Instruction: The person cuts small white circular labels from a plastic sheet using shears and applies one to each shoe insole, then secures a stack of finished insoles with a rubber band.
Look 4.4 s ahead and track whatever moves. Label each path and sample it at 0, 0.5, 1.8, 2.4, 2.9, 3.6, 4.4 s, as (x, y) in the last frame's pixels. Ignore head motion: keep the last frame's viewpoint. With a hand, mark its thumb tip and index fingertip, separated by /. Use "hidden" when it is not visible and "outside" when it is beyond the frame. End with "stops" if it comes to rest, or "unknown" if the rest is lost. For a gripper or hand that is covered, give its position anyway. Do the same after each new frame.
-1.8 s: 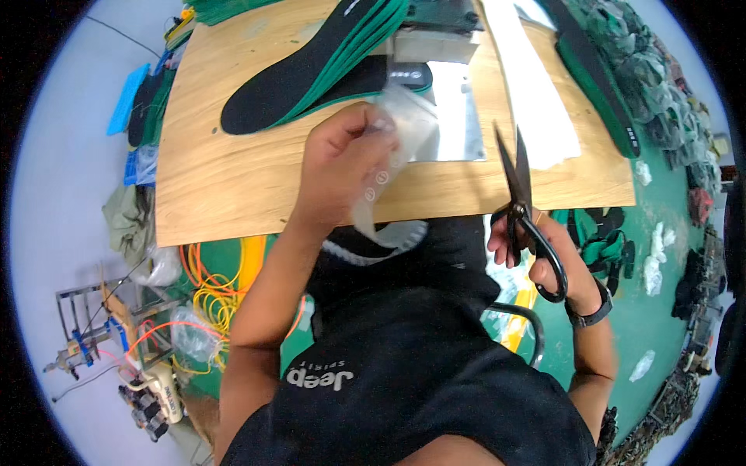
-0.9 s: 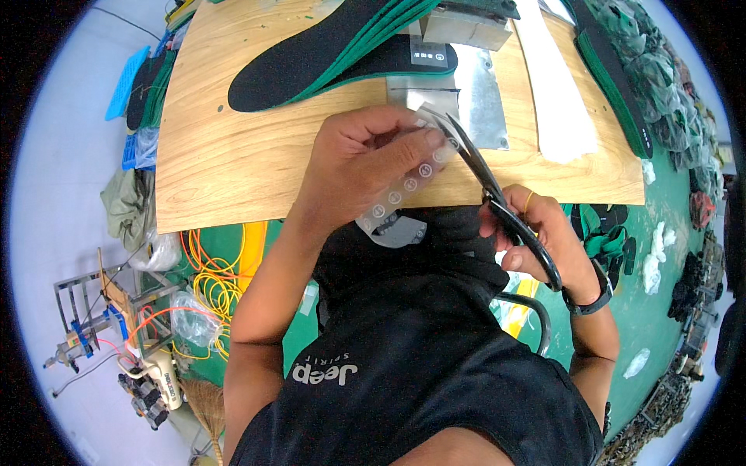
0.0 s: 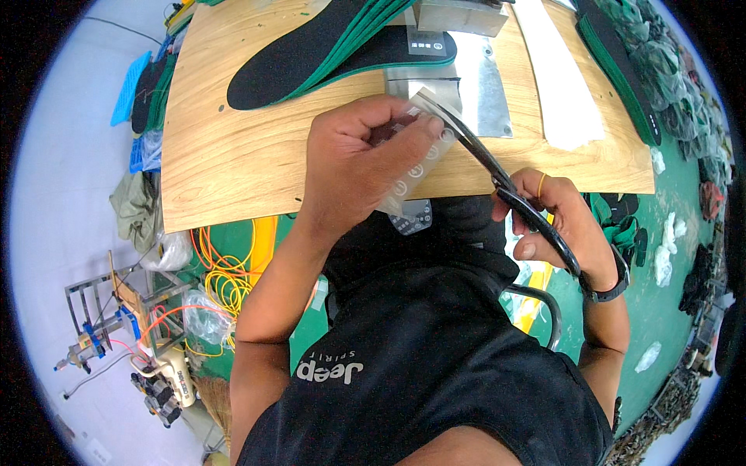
black shears: (508, 190) (505, 190) (605, 118) (600, 89) stops
clear plastic strip of white labels: (408, 178) (414, 190) (426, 190) (489, 159) (436, 147) (412, 148) (385, 224)
stack of black and green insoles: (326, 49) (326, 49) (326, 49) (326, 49) (337, 30) (357, 42) (364, 43)
yellow rubber band: (541, 186) (547, 190) hidden (526, 184) (500, 152) (457, 106) (362, 287)
small clear label backing piece: (425, 43) (425, 43) (425, 43) (425, 43) (425, 43) (425, 43) (305, 266)
left hand: (433, 128)/(431, 128) (434, 138)/(433, 142) (449, 143)/(448, 135) (485, 137)/(487, 132) (336, 58)/outside (340, 75)/(341, 5) (353, 74)/(350, 7)
right hand: (506, 258)/(510, 210) (499, 257)/(514, 216) (598, 134)/(610, 145) (477, 185)/(476, 174) (450, 131)/(450, 121) (423, 128)/(422, 108) (358, 320)/(354, 306)

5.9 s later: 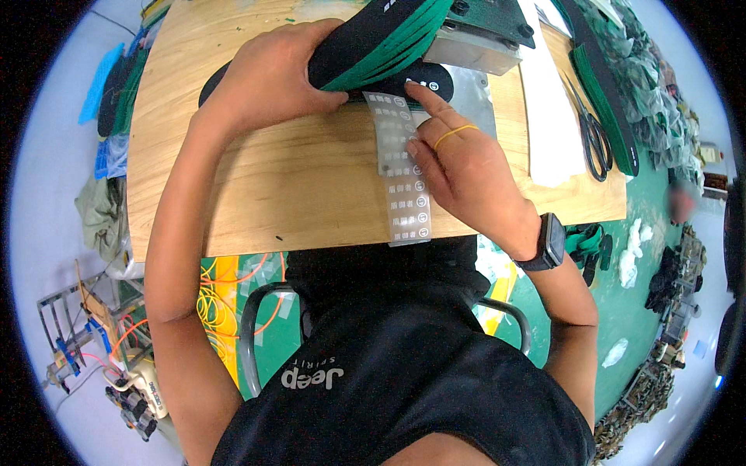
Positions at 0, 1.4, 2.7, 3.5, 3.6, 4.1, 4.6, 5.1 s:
clear plastic strip of white labels: (403, 175) (369, 210) (422, 163) stops
stack of black and green insoles: (356, 58) (349, 62) (291, 61) (290, 58) (290, 58) (291, 57) (290, 58) (304, 52)
yellow rubber band: (452, 133) (453, 207) (480, 105) (476, 108) stops
left hand: (331, 92)/(339, 23) (327, 91)/(342, 26) (289, 60)/(277, 43) (297, 61)/(285, 32) (296, 61)/(286, 31) (299, 63)/(290, 31) (289, 65)/(276, 38) (301, 63)/(291, 35)
right hand: (419, 146)/(429, 140) (405, 222)/(404, 219) (444, 110)/(450, 138) (440, 117)/(449, 140) (439, 114)/(448, 138) (439, 118)/(448, 140) stops

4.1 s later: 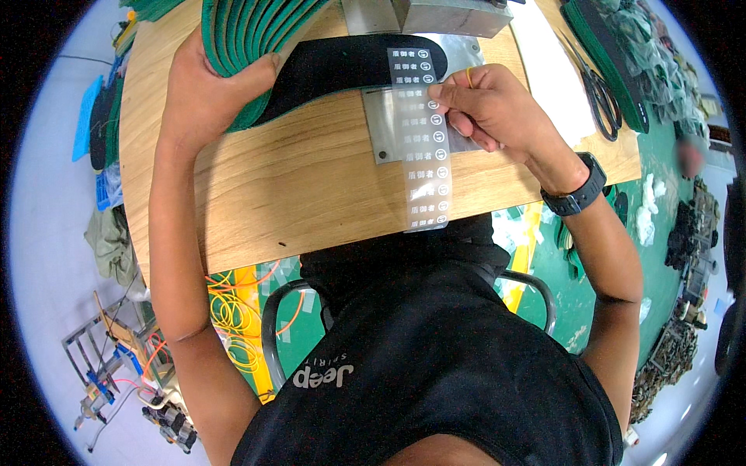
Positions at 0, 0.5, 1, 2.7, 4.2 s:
clear plastic strip of white labels: (424, 142) (423, 143) (424, 143) (477, 222) (477, 222)
stack of black and green insoles: (262, 56) (263, 57) (276, 48) (198, 92) (165, 237)
stack of black and green insoles: (610, 63) (610, 63) (610, 63) (595, 51) hidden
yellow rubber band: (470, 77) (468, 79) (470, 80) hidden (64, 194)
left hand: (270, 61)/(256, 30) (262, 65)/(244, 40) (275, 60)/(259, 34) (182, 130)/(148, 83) (113, 252)/(77, 242)
right hand: (433, 93)/(446, 116) (432, 95)/(446, 116) (434, 95)/(448, 118) (609, 52)/(613, 48) (197, 386)/(46, 211)

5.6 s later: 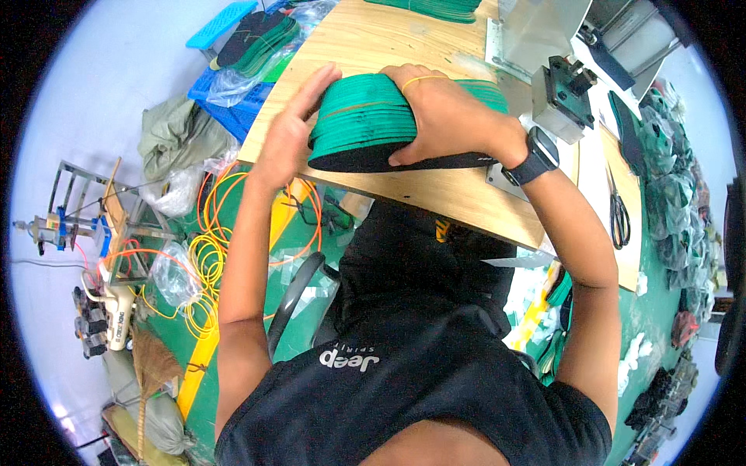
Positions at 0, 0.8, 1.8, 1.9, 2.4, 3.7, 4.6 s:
stack of black and green insoles: (385, 137) (397, 348) (588, 197) (608, 204) (663, 229) (653, 352) hidden
stack of black and green insoles: (379, 96) (357, 267) (613, 157) (634, 164) hidden hidden hidden
yellow rubber band: (420, 79) (453, 215) (630, 183) (650, 250) (628, 275) (656, 345) hidden
left hand: (310, 112)/(323, 69) (443, 197)/(461, 185) (585, 151)/(586, 143) (591, 274)/(607, 263) (546, 294)/(578, 264) (584, 257)/(598, 247) (592, 244)/(598, 196)
right hand: (395, 153)/(386, 78) (458, 346)/(408, 247) (586, 240)/(642, 170) (602, 238)/(655, 186) (663, 234)/(682, 211) (662, 353)/(661, 347) (496, 167)/(503, 158)

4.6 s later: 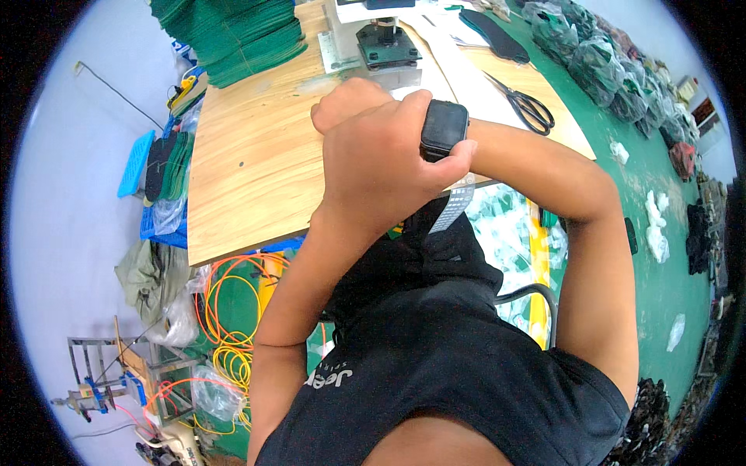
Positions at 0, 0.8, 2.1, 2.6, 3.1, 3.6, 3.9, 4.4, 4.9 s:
stack of green insoles with black tops: (175, 165) (175, 165) (175, 165) (189, 155) (190, 169) (190, 167) (134, 152) (235, 161) (248, 159)
left hand: (458, 151)/(427, 109) (465, 154)/(439, 110) (159, 189)/(156, 189) (190, 164)/(176, 150) (190, 176)/(172, 167) (197, 185)/(171, 163) (142, 161)/(122, 145) (240, 165)/(214, 141) (259, 164)/(215, 148)
right hand: (363, 154)/(366, 142) (335, 137)/(338, 126) (345, 235)/(322, 207) (356, 223)/(333, 211) (327, 217)/(308, 204) (306, 175)/(294, 138) (272, 196)/(263, 158) (245, 136)/(258, 123) (274, 182)/(278, 142)

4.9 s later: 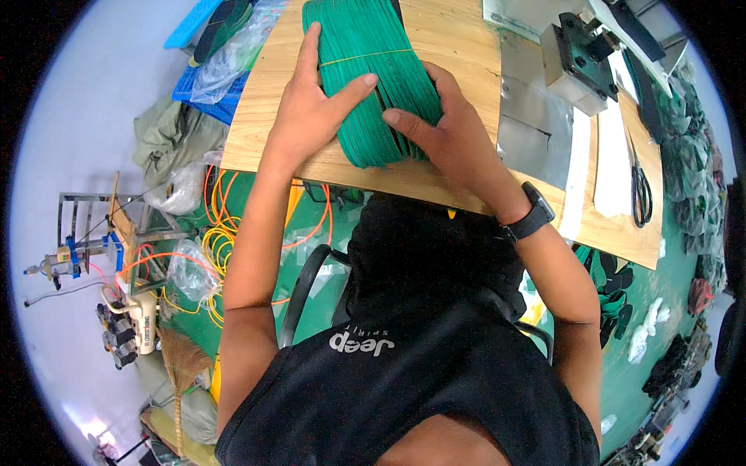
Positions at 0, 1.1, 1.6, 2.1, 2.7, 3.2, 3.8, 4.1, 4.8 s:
stack of green insoles with black tops: (385, 82) (446, 83) (465, 143) (428, 135) (426, 135) (444, 135) (476, 150) (475, 148) (465, 148)
stack of green insoles with tan underside: (347, 84) outside (320, 13) stops
left hand: (377, 83)/(318, 32) outside (399, 132)/(460, 96) (365, 138)/(405, 64) (368, 149)/(369, 65) (370, 145)/(371, 85) (399, 99)/(403, 71) (337, 62)/(395, 60) (390, 170)/(399, 82)
right hand: (391, 119)/(414, 69) (483, 129)/(500, 89) (538, 102)/(499, 107) (473, 181)/(479, 112) (487, 181)/(485, 114) (501, 183)/(525, 128) (560, 159)/(556, 144) (584, 162)/(564, 133) (532, 198)/(556, 139)

